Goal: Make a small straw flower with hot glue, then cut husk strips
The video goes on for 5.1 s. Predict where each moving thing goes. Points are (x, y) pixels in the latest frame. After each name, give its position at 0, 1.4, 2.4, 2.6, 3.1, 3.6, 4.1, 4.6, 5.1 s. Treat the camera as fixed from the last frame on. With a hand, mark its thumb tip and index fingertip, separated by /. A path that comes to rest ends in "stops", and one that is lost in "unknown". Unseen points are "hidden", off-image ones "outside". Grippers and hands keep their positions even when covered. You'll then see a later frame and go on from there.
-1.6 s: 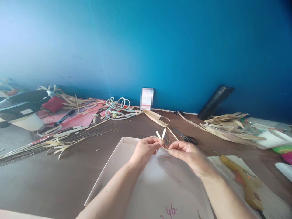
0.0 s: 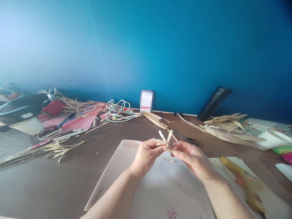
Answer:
small straw flower: (167, 143) (169, 149) (172, 150) (172, 150) (172, 151) (172, 150) (172, 150) (171, 150) (168, 146)
left hand: (169, 147)/(170, 147) (167, 151)/(172, 147) (168, 153)/(173, 150) (169, 152)/(173, 150) (170, 153)/(173, 150) (170, 153)/(174, 149) (167, 153)/(173, 149) (167, 150)/(172, 151) (166, 148)/(170, 148)
right hand: (174, 150)/(174, 152) (182, 150)/(186, 155) (181, 151)/(185, 157) (180, 151)/(184, 156) (180, 150)/(183, 156) (180, 149)/(182, 153) (180, 149)/(179, 152) (180, 147)/(179, 150) (182, 145)/(179, 143)

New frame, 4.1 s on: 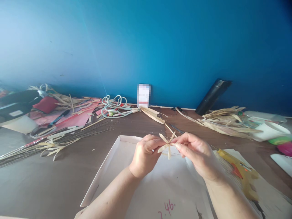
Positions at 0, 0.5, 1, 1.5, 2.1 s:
small straw flower: (168, 144) (168, 145) (165, 140) (161, 133) (162, 134)
left hand: (164, 147)/(170, 144) (164, 144)/(169, 145) (163, 142)/(167, 142) (162, 137)/(162, 138) (162, 138)/(163, 138)
right hand: (177, 143)/(176, 146) (177, 141)/(176, 145) (179, 139)/(176, 137) (168, 143)/(166, 136) (169, 142)/(165, 135)

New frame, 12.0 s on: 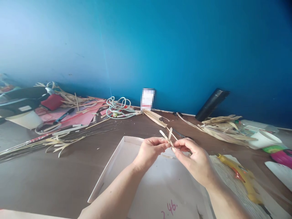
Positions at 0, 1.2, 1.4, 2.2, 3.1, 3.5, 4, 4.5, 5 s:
small straw flower: (169, 140) (172, 144) (172, 145) (175, 148) (176, 149) (176, 149) (175, 147) (166, 138) (166, 139)
left hand: (173, 144)/(171, 145) (170, 146)/(172, 146) (170, 147)/(173, 149) (170, 150)/(175, 149) (171, 151)/(177, 153) (171, 150)/(177, 154) (170, 149)/(175, 150) (169, 141)/(168, 144) (167, 141)/(167, 143)
right hand: (175, 148)/(175, 147) (181, 149)/(189, 161) (182, 151)/(193, 160) (182, 154)/(193, 161) (181, 153)/(193, 161) (178, 149)/(185, 160) (188, 148)/(185, 166) (210, 169)/(209, 161) (186, 140)/(198, 152)

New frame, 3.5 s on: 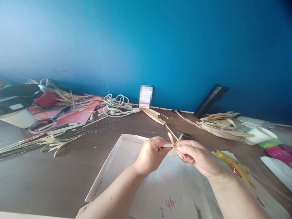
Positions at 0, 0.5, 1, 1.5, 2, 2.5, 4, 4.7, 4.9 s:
small straw flower: (174, 146) (173, 145) (164, 136) (165, 136) (166, 137) (166, 138) (166, 138) (167, 136) (168, 137)
left hand: (170, 147)/(175, 151) (168, 146)/(174, 147) (167, 138)/(166, 142) (166, 138)/(166, 141) (166, 139)/(166, 140) (165, 140)/(168, 139) (164, 140)/(166, 141) (168, 140)/(168, 142) (169, 142)/(169, 142)
right hand: (177, 146)/(184, 157) (186, 145)/(184, 163) (208, 165)/(207, 158) (185, 137)/(197, 149) (178, 147)/(175, 137) (174, 148)/(171, 139) (174, 145)/(171, 138) (171, 144)/(169, 141) (172, 144)/(170, 142)

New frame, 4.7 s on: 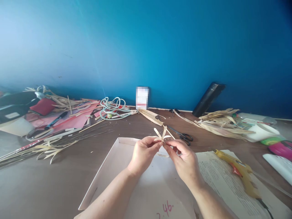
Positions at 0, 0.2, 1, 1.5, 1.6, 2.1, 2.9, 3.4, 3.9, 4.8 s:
small straw flower: (162, 138) (164, 138) (165, 145) (166, 148) (167, 149) (169, 152) (171, 152) (172, 151) (172, 153) (166, 146)
left hand: (163, 142)/(163, 144) (164, 144)/(165, 143) (168, 147)/(167, 151) (167, 151)/(169, 149) (166, 150)/(170, 149) (166, 151)/(170, 151) (169, 153)/(171, 150) (171, 154)/(173, 143) (168, 152)/(173, 152) (161, 145)/(165, 144)
right hand: (166, 146)/(164, 143) (168, 146)/(165, 143) (168, 149)/(166, 148) (168, 151)/(164, 150) (168, 151)/(164, 150) (170, 151)/(165, 151) (170, 152)/(165, 148) (171, 153)/(166, 146) (170, 153)/(163, 148) (184, 144)/(175, 144)

